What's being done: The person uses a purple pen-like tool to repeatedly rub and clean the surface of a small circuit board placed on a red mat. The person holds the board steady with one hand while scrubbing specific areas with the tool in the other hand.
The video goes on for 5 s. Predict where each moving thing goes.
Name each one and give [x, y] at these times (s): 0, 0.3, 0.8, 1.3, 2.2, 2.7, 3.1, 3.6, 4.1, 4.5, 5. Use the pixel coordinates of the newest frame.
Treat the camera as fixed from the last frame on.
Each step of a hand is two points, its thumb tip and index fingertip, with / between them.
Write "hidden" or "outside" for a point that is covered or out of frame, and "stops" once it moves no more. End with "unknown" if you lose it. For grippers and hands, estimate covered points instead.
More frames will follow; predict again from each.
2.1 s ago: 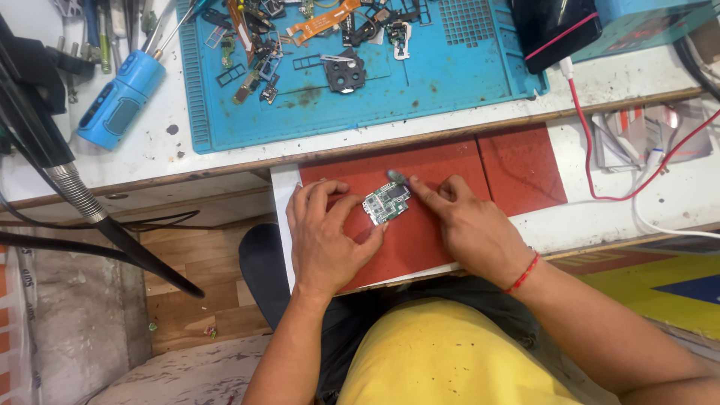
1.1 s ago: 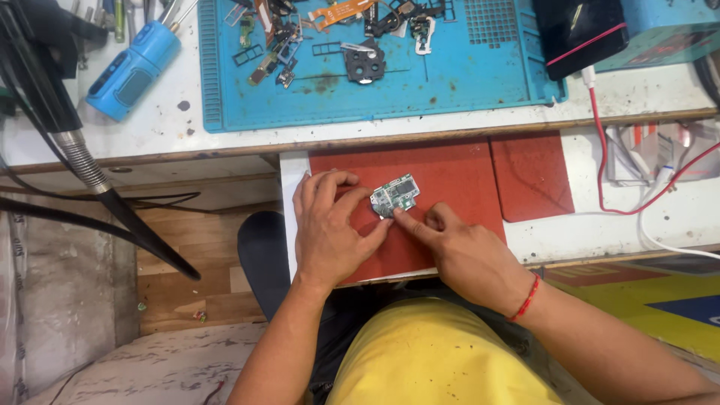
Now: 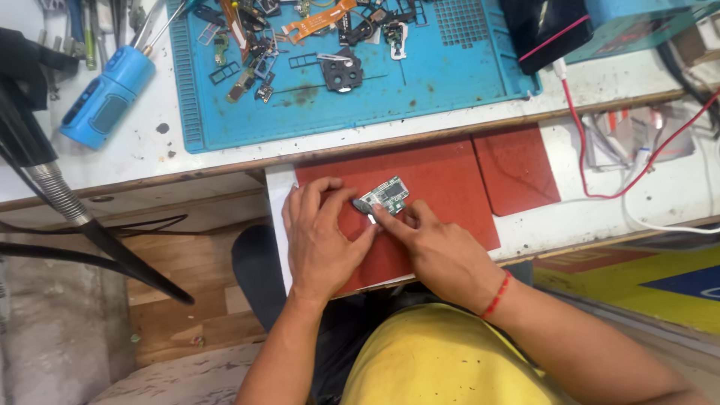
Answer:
small purple cleaning brush: [368, 208] [377, 215] [371, 190] [392, 185] [400, 177] [382, 217] [380, 209] [384, 197] [378, 208] [398, 199] [405, 176]
right hand: [422, 245]/[380, 207] [430, 237]/[390, 203] [422, 229]/[384, 192] [433, 225]/[397, 190] [441, 225]/[403, 187] [432, 245]/[392, 211] [434, 234]/[393, 198] [435, 232]/[391, 192] [432, 242]/[385, 202] [444, 237]/[397, 196] [454, 225]/[414, 183]

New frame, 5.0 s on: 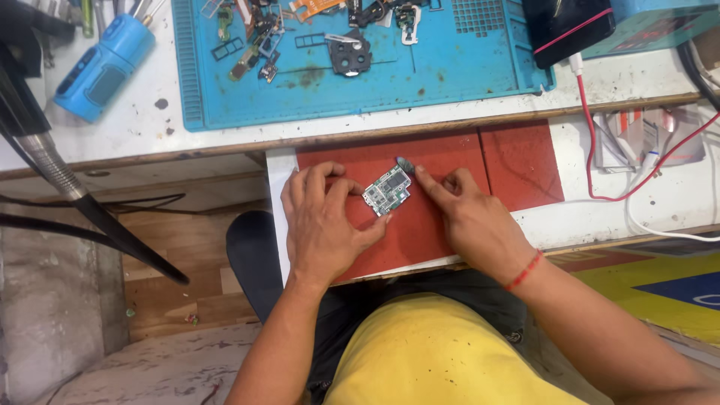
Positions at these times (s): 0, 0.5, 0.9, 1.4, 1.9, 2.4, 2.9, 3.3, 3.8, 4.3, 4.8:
small purple cleaning brush: [409, 168] [389, 169] [399, 183] [400, 181] [389, 198] [393, 214] [376, 196] [394, 166] [396, 173] [398, 186] [388, 194]
right hand: [456, 219]/[418, 175] [432, 217]/[403, 180] [442, 224]/[407, 185] [442, 214]/[412, 179] [443, 227]/[404, 191] [446, 239]/[397, 201] [428, 225]/[392, 193] [442, 211]/[402, 177] [435, 207]/[403, 179] [443, 213]/[405, 178] [442, 215]/[402, 179]

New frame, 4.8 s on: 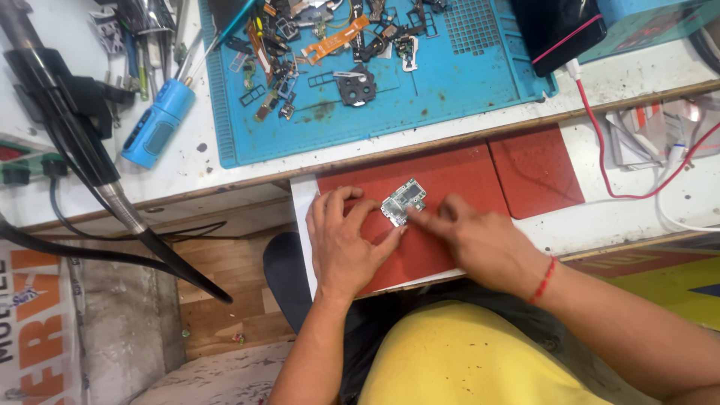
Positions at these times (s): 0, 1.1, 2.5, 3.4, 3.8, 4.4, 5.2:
small purple cleaning brush: [402, 209] [409, 218] [413, 199] [434, 184] [409, 205] [409, 201] [411, 185]
right hand: [457, 227]/[414, 194] [467, 246]/[414, 203] [464, 235]/[421, 204] [486, 215]/[448, 185] [467, 234]/[422, 201] [456, 233]/[420, 204] [455, 222]/[421, 189]

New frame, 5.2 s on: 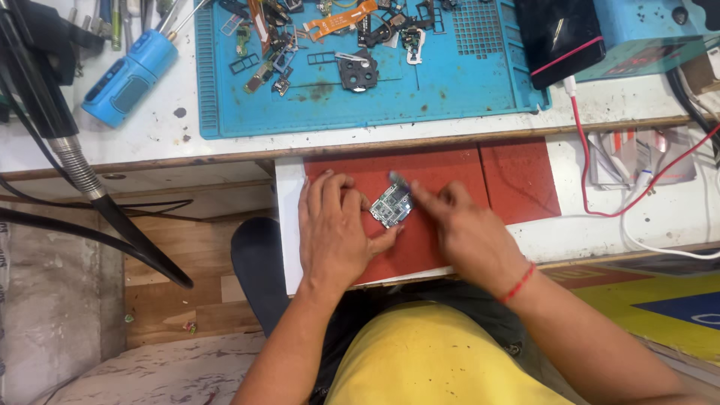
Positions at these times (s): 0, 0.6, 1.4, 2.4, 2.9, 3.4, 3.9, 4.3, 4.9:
small purple cleaning brush: [404, 185] [406, 192] [379, 211] [409, 188] [391, 204] [390, 210] [396, 194] [383, 219] [413, 180]
right hand: [443, 225]/[413, 189] [446, 232]/[413, 197] [438, 242]/[393, 209] [447, 224]/[415, 190] [440, 229]/[405, 197] [437, 234]/[404, 205] [436, 234]/[402, 203] [437, 239]/[395, 209] [446, 224]/[418, 187]

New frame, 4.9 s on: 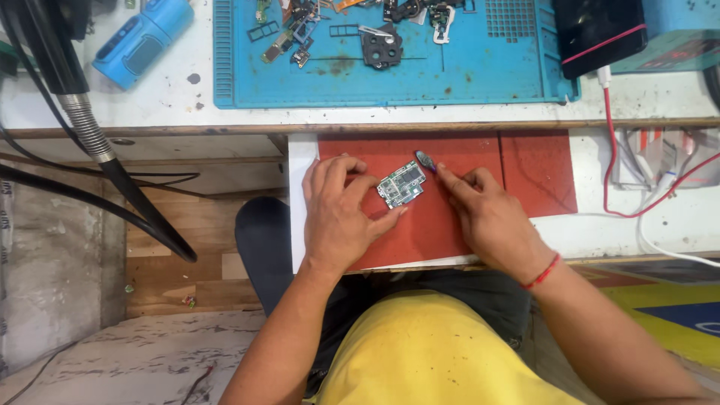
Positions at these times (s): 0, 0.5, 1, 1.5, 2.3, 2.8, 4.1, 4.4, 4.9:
small purple cleaning brush: [430, 164] [418, 158] [409, 166] [403, 177] [396, 197] [396, 196] [417, 163] [408, 184] [402, 198]
right hand: [459, 212]/[435, 171] [459, 205]/[426, 172] [452, 207]/[420, 171] [451, 208]/[416, 175] [445, 220]/[411, 189] [449, 221]/[410, 189] [458, 212]/[425, 175] [450, 214]/[420, 177] [452, 223]/[416, 188]

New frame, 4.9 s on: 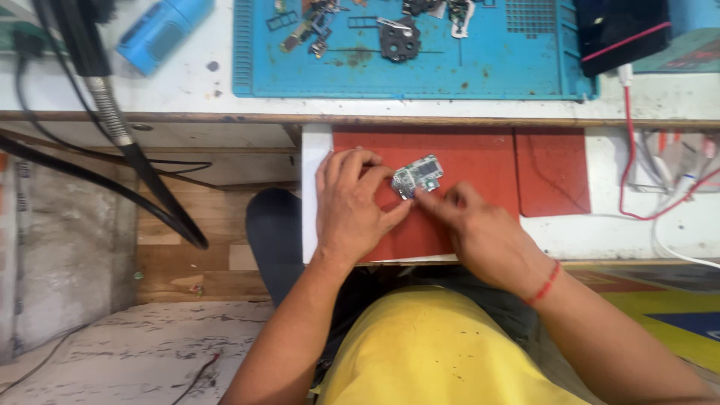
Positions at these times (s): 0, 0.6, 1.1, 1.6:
small purple cleaning brush: [408, 190] [421, 159] [421, 161] [428, 158]
right hand: [458, 217]/[423, 181] [460, 207]/[432, 172] [463, 212]/[431, 175] [467, 206]/[435, 169]

